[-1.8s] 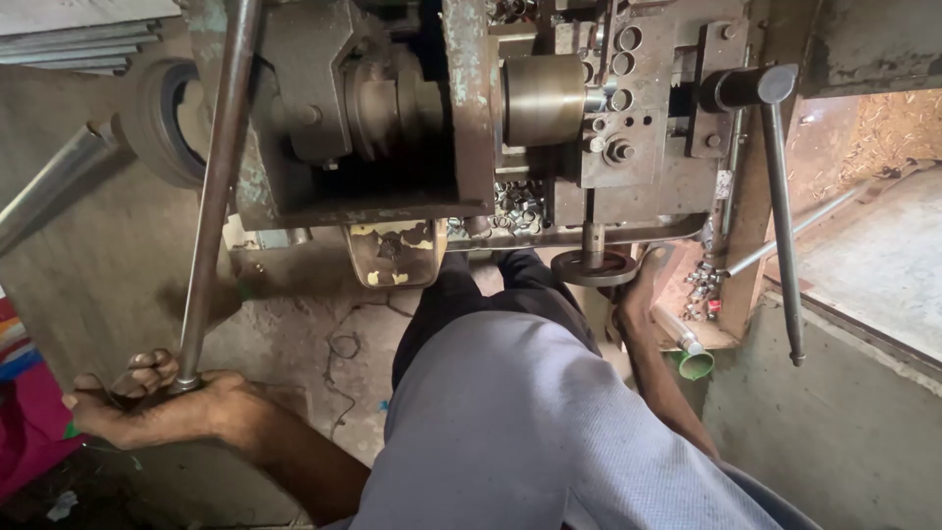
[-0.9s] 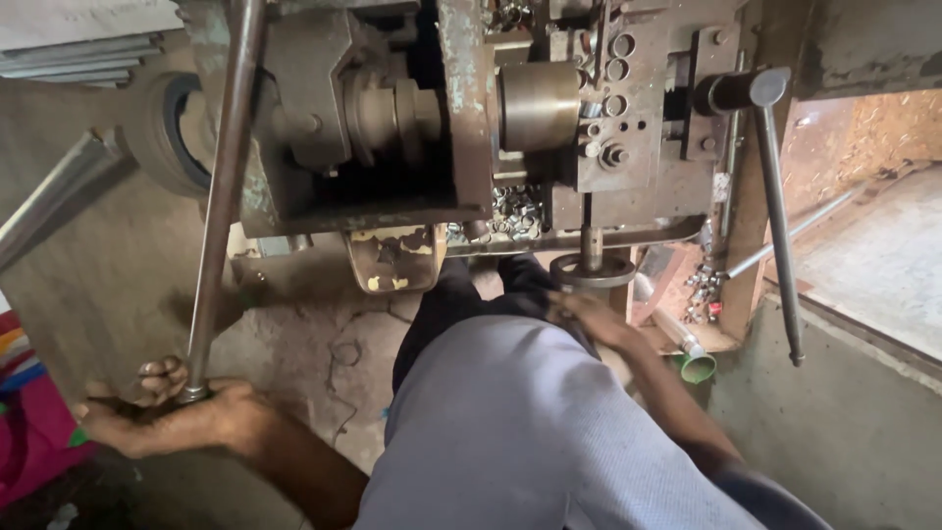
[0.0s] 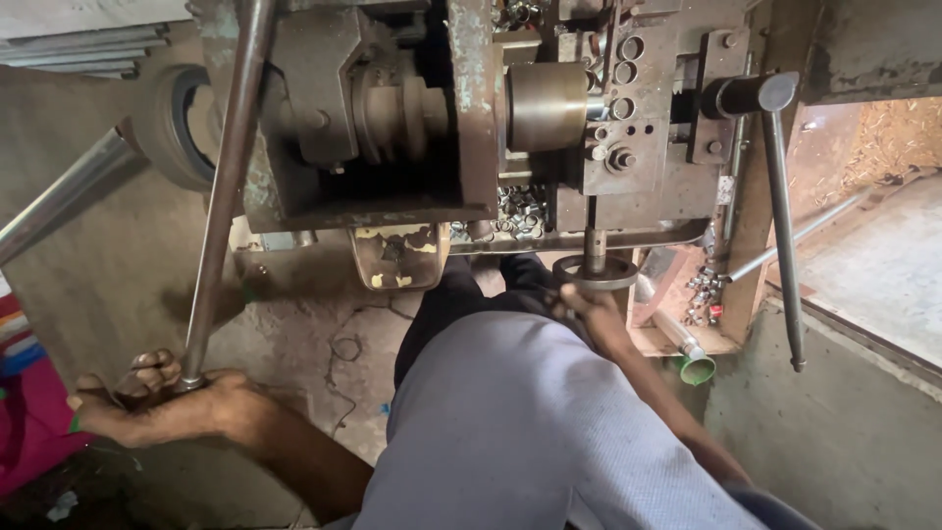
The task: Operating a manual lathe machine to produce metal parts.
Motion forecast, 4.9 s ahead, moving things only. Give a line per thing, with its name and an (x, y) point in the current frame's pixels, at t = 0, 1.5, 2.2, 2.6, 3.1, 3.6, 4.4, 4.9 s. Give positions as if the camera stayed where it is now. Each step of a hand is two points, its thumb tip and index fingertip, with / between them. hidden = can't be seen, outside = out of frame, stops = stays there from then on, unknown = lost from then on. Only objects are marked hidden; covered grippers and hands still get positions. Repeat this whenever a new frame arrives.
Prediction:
long steel collet lever: (224, 191) (224, 198) (248, 196) (248, 199) (250, 198) (249, 198) (227, 187) (228, 189)
left hand: (77, 411)/(84, 369) (81, 413)/(99, 381) (163, 414)/(143, 382) (198, 369)/(142, 403) (199, 370)/(146, 399) (203, 368)/(148, 401) (96, 415)/(86, 372) (87, 416)/(94, 373)
right hand: (567, 288)/(556, 301) (613, 289)/(594, 303) (567, 282)/(554, 269) (577, 278)/(558, 272) (572, 272)/(563, 270) (570, 270)/(564, 267) (585, 281)/(589, 271) (668, 264)/(618, 270)

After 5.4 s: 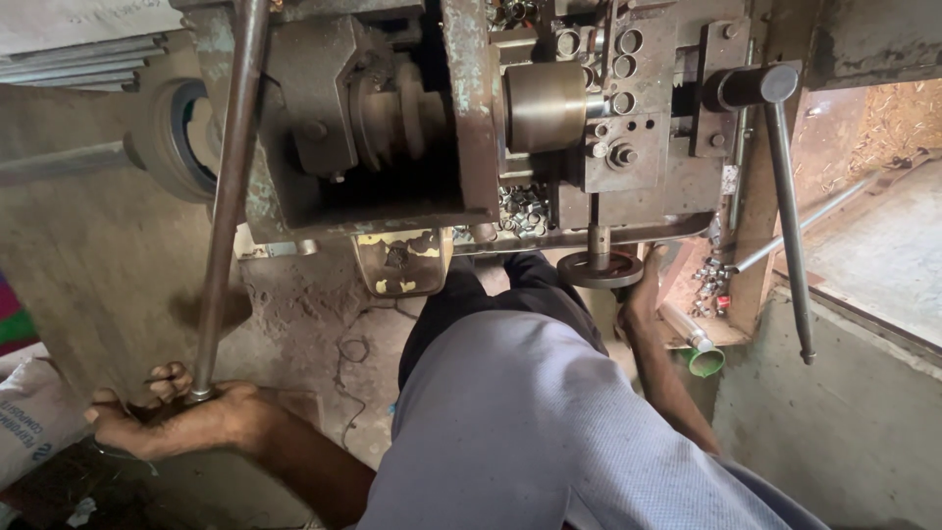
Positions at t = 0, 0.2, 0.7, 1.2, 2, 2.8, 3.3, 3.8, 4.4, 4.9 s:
left hand: (100, 427)/(106, 385) (96, 422)/(123, 390) (110, 427)/(114, 379) (140, 432)/(165, 381) (89, 435)/(97, 389) (85, 426)/(98, 386) (103, 436)/(112, 387) (109, 438)/(100, 387) (88, 427)/(108, 383) (90, 426)/(101, 382)
right hand: (666, 251)/(614, 257) (658, 252)/(610, 258) (630, 274)/(617, 268) (581, 275)/(573, 263) (658, 264)/(614, 271) (634, 269)/(609, 299) (581, 293)/(574, 307) (553, 287)/(552, 294) (658, 263)/(618, 268) (659, 253)/(609, 252)

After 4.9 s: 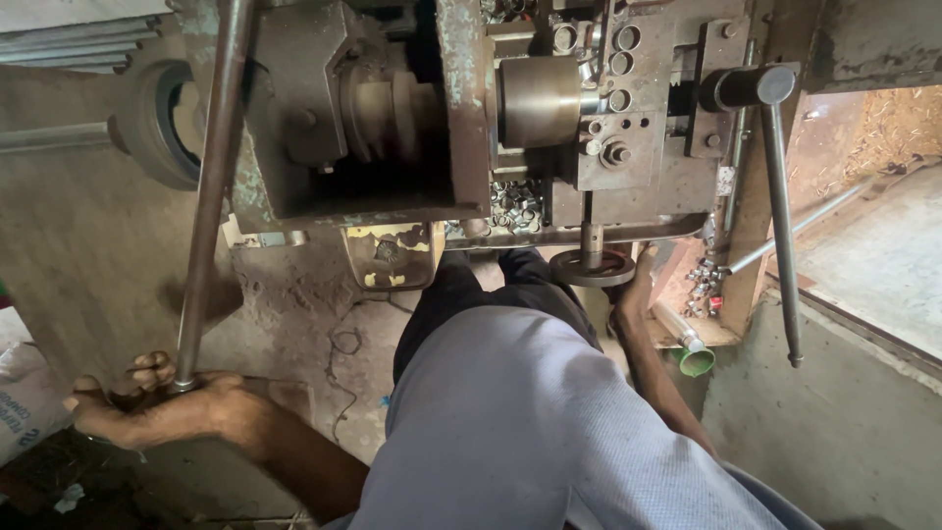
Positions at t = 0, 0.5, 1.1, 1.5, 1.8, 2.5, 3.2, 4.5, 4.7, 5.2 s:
left hand: (79, 415)/(91, 371) (76, 412)/(96, 373) (99, 415)/(108, 380) (65, 416)/(81, 369) (74, 414)/(87, 370) (73, 412)/(82, 370) (74, 412)/(90, 369) (65, 415)/(91, 379) (71, 415)/(87, 375) (77, 411)/(89, 368)
right hand: (656, 253)/(607, 251) (549, 282)/(557, 309) (579, 277)/(569, 267) (590, 291)/(581, 298) (566, 285)/(564, 285) (660, 251)/(609, 255) (612, 270)/(600, 274) (650, 261)/(607, 266) (659, 258)/(610, 255) (661, 254)/(607, 255)

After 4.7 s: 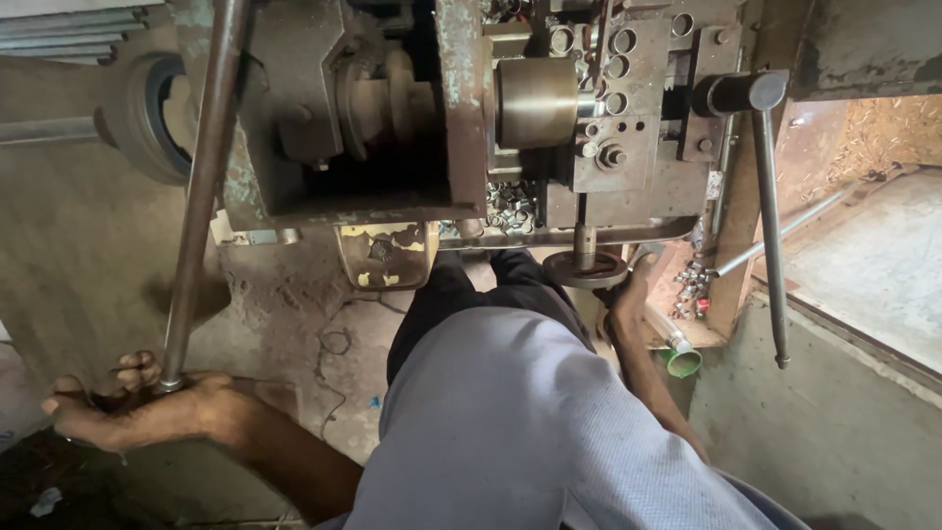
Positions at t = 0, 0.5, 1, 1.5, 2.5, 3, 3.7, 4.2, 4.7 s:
left hand: (55, 415)/(72, 373) (61, 410)/(73, 366) (106, 420)/(54, 395) (84, 419)/(97, 372) (59, 416)/(78, 366) (71, 416)/(75, 369) (93, 409)/(119, 370) (53, 416)/(62, 367) (60, 421)/(78, 366)
right hand: (652, 259)/(603, 255) (654, 255)/(600, 255) (571, 283)/(568, 303) (559, 276)/(555, 266) (651, 252)/(601, 250) (568, 278)/(561, 284) (582, 274)/(568, 263) (574, 273)/(573, 267) (656, 254)/(606, 252)

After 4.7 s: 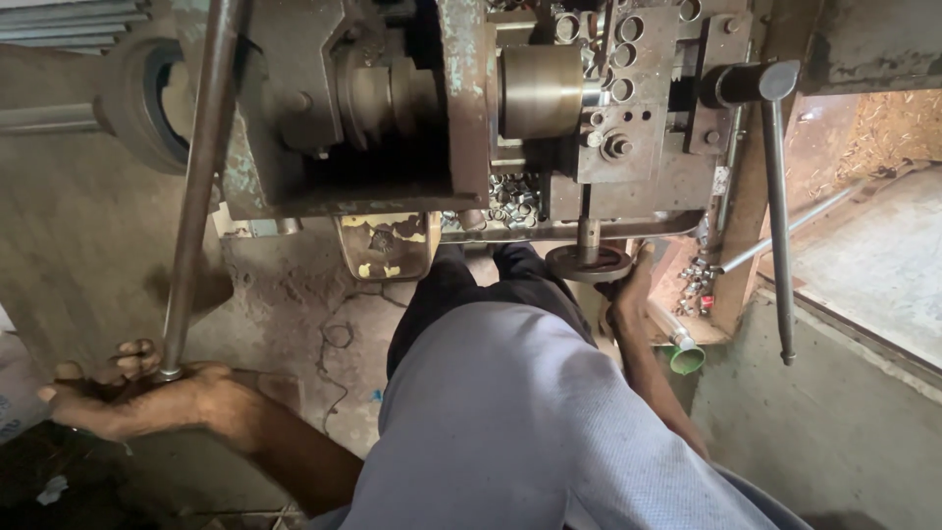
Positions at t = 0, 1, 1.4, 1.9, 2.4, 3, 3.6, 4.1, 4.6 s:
left hand: (53, 410)/(73, 357) (68, 404)/(80, 358) (161, 388)/(67, 372) (47, 396)/(77, 359) (53, 396)/(72, 356) (62, 400)/(71, 353) (88, 406)/(107, 363) (46, 397)/(76, 364) (48, 396)/(66, 358)
right hand: (655, 249)/(605, 248) (570, 286)/(566, 299) (553, 263)/(553, 260) (556, 275)/(547, 287) (656, 249)/(606, 248) (553, 276)/(549, 293) (577, 271)/(573, 258) (592, 265)/(585, 270) (648, 247)/(604, 247)

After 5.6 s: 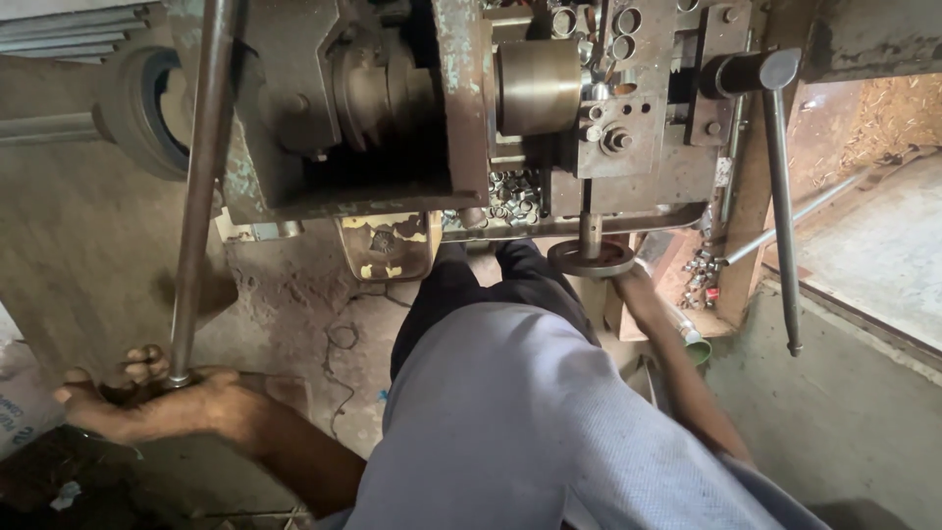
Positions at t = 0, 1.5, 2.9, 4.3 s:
right hand: (613, 267)/(600, 264) (657, 246)/(605, 247) (568, 278)/(554, 270) (655, 241)/(600, 243)

